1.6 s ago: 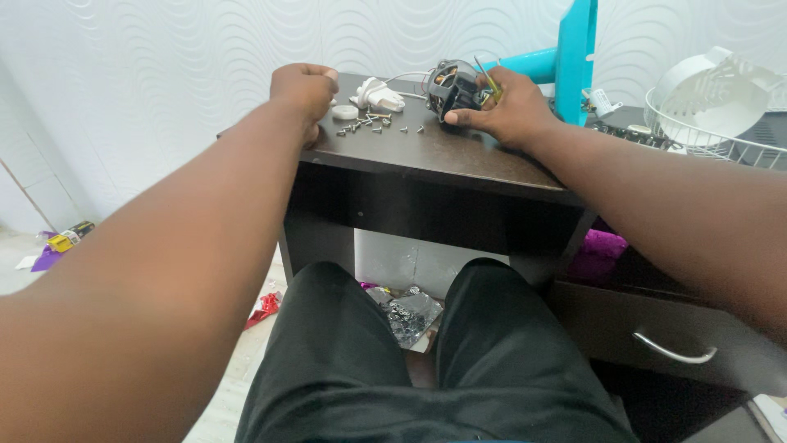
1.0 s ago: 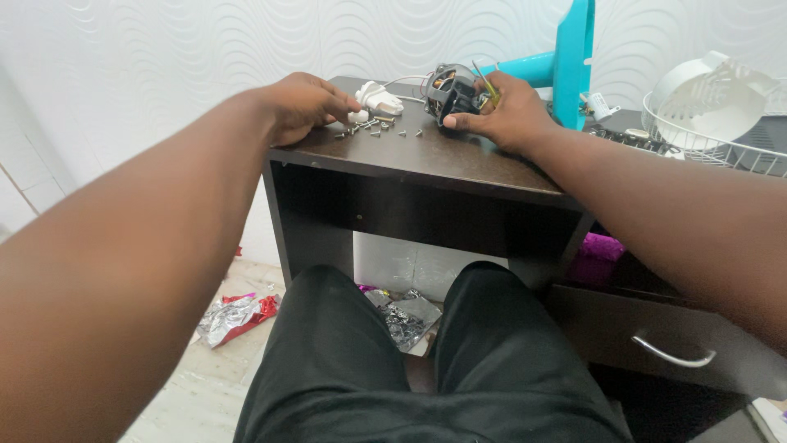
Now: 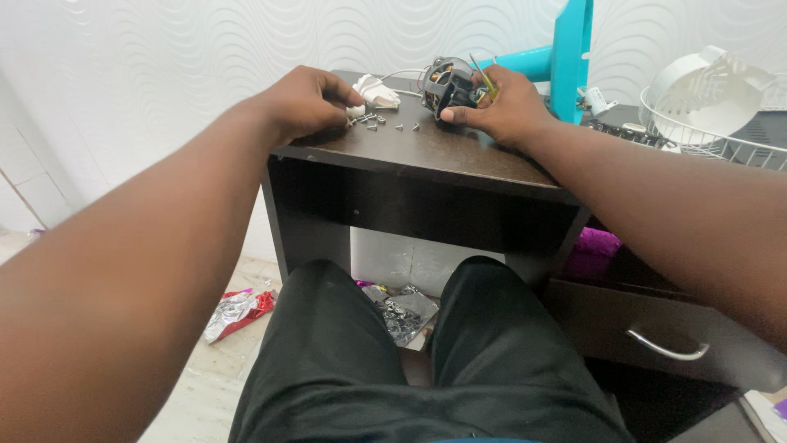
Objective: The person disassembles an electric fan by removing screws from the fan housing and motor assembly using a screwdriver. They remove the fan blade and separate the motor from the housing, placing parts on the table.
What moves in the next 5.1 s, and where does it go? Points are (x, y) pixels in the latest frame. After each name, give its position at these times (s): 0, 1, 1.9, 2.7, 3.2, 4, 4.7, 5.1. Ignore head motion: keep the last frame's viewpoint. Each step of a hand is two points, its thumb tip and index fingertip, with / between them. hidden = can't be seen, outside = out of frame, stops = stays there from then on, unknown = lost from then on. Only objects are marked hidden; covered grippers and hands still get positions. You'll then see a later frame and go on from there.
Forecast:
fan motor with black gearbox: (448, 87) (448, 89) (449, 89) (463, 90) stops
yellow screwdriver: (486, 80) (486, 82) (488, 78) (501, 77) (494, 80) (502, 74) (528, 67) (526, 69)
small metal screw: hidden (338, 108) (389, 79) (442, 78) hidden hidden hidden hidden
left hand: (348, 121)/(360, 108) (341, 120)/(339, 107) (393, 79)/(388, 67) (446, 79)/(441, 77) (450, 78)/(445, 77) (472, 87)/(466, 85) (493, 101)/(462, 65) (487, 101)/(452, 78)
right hand: (445, 121)/(477, 85) (444, 123)/(477, 85) (449, 120)/(485, 78) (475, 99)/(499, 93) (464, 113)/(493, 103) (476, 87)/(488, 85) (504, 77)/(507, 81) (491, 82)/(497, 84)

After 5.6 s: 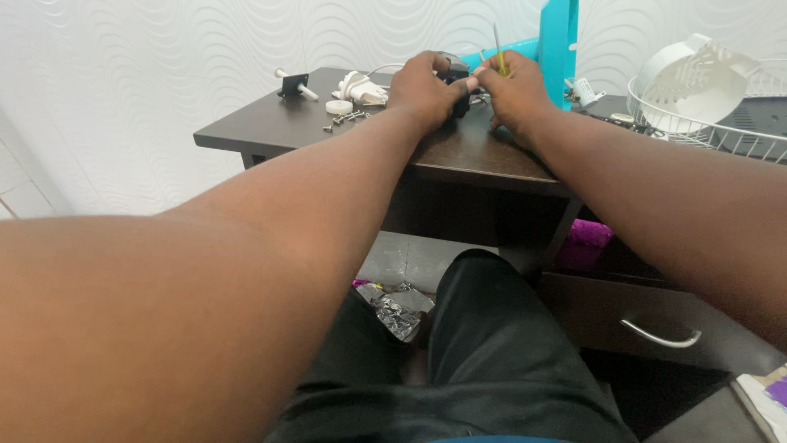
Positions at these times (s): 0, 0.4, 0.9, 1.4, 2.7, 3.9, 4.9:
fan motor with black gearbox: (454, 81) (452, 79) (452, 79) (451, 78) (443, 76) stops
left hand: (474, 86)/(441, 70) (476, 88)/(434, 73) (476, 104)/(441, 68) (474, 99)/(439, 69) (468, 101)/(438, 76) (453, 85)/(425, 72) (452, 92)/(428, 76)

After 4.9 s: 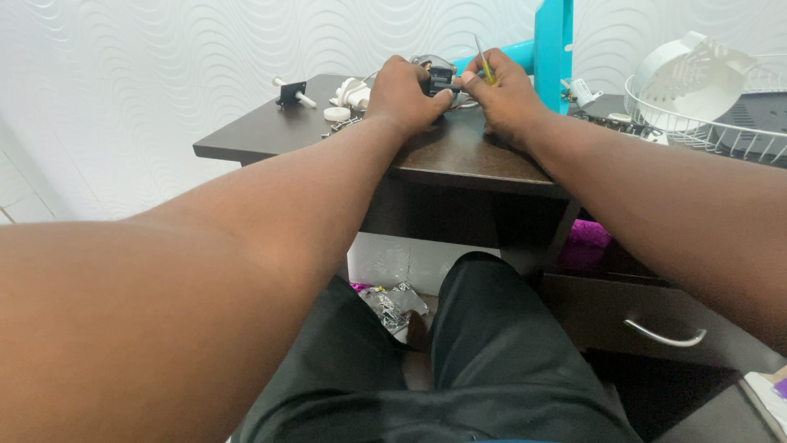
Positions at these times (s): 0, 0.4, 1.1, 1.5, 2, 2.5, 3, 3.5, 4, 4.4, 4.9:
yellow screwdriver: (487, 70) (486, 72) (475, 53) (479, 58) (484, 63) (486, 62) (486, 61) (486, 60) (486, 63) (486, 65) (478, 64)
left hand: (448, 97)/(423, 81) (449, 97)/(425, 79) (451, 102)/(433, 82) (450, 102)/(431, 83) (451, 106)/(433, 87) (448, 107)/(440, 90) (446, 109)/(439, 94) (445, 102)/(430, 90) (448, 93)/(424, 80) (445, 95)/(422, 70) (445, 92)/(427, 74)
right hand: (462, 78)/(470, 76) (463, 81)/(471, 81) (443, 73)/(454, 74) (445, 72)/(458, 82) (449, 71)/(453, 88) (451, 67)/(458, 86) (450, 70)/(465, 96) (452, 71)/(454, 80) stops

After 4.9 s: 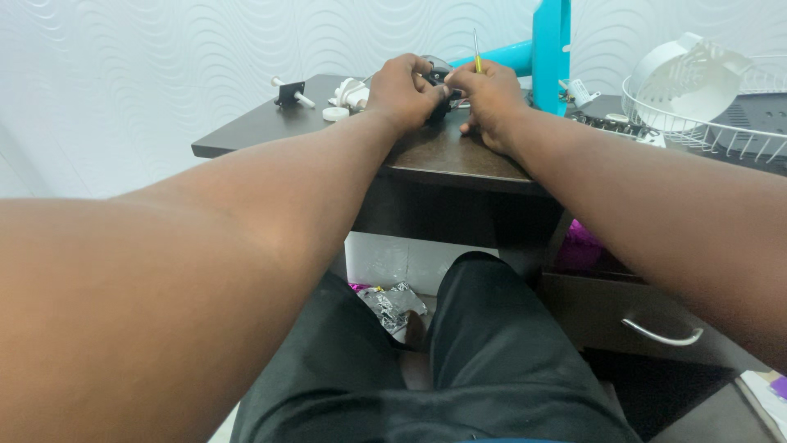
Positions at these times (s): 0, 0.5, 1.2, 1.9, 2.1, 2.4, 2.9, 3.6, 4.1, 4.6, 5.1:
yellow screwdriver: (477, 64) (478, 63) (478, 64) (481, 91) (482, 99) (469, 86) (468, 85) (476, 85) (476, 84) (467, 83) (475, 87)
left hand: (445, 92)/(426, 74) (446, 89)/(430, 72) (453, 113)/(427, 78) (459, 113)/(424, 81) (457, 114)/(428, 81) (455, 118)/(432, 88) (457, 116)/(434, 90) (455, 118)/(431, 87) (454, 115)/(434, 83) (454, 116)/(429, 85) (455, 109)/(430, 87)
right hand: (449, 76)/(453, 77) (450, 72)/(454, 75) (445, 78)/(452, 75) (476, 71)/(466, 79) (473, 85)/(478, 82) (470, 89)/(475, 84) (473, 87)/(475, 82) (465, 81)/(485, 78) (472, 73)/(485, 71) (469, 72)/(477, 96) (470, 96)/(484, 79)

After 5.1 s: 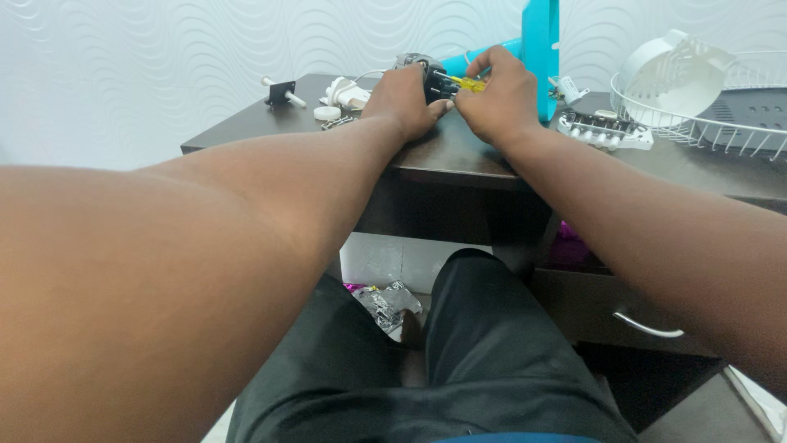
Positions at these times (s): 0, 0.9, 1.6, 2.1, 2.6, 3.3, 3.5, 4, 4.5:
yellow screwdriver: (467, 84) (467, 76) (471, 73) stops
right hand: (462, 93)/(477, 76) (467, 61)/(487, 81) (475, 65)/(500, 63) (480, 51)/(491, 93) (477, 40)/(486, 72) (475, 62)/(496, 62) (471, 69)/(493, 53) (476, 62)/(498, 61) (469, 59)/(480, 60)

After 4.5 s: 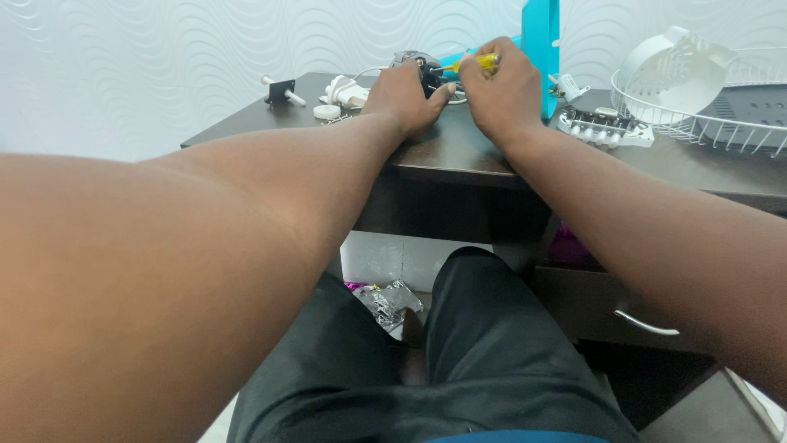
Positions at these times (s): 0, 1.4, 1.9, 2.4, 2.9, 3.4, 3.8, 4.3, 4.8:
fan motor with black gearbox: (425, 75) (425, 84) (426, 86) (427, 85) (412, 84) stops
yellow screwdriver: (467, 65) (467, 68) (464, 73) (460, 69) (451, 74) (450, 75) (451, 75) (458, 69) (464, 59)
left hand: (450, 91)/(417, 78) (407, 81)/(418, 69) (405, 83)/(413, 72) (409, 85)/(416, 82) (356, 67)/(350, 62) (327, 110)/(304, 114) (332, 129)/(318, 124) (333, 125)/(313, 125) (335, 123)/(306, 125)
right hand: (468, 55)/(479, 56) (469, 71)/(484, 57) (458, 53)/(481, 88) (457, 55)/(477, 75) (451, 64)/(473, 77) (450, 63)/(470, 78) (449, 64)/(469, 77) (458, 56)/(473, 79) (469, 49)/(482, 70)

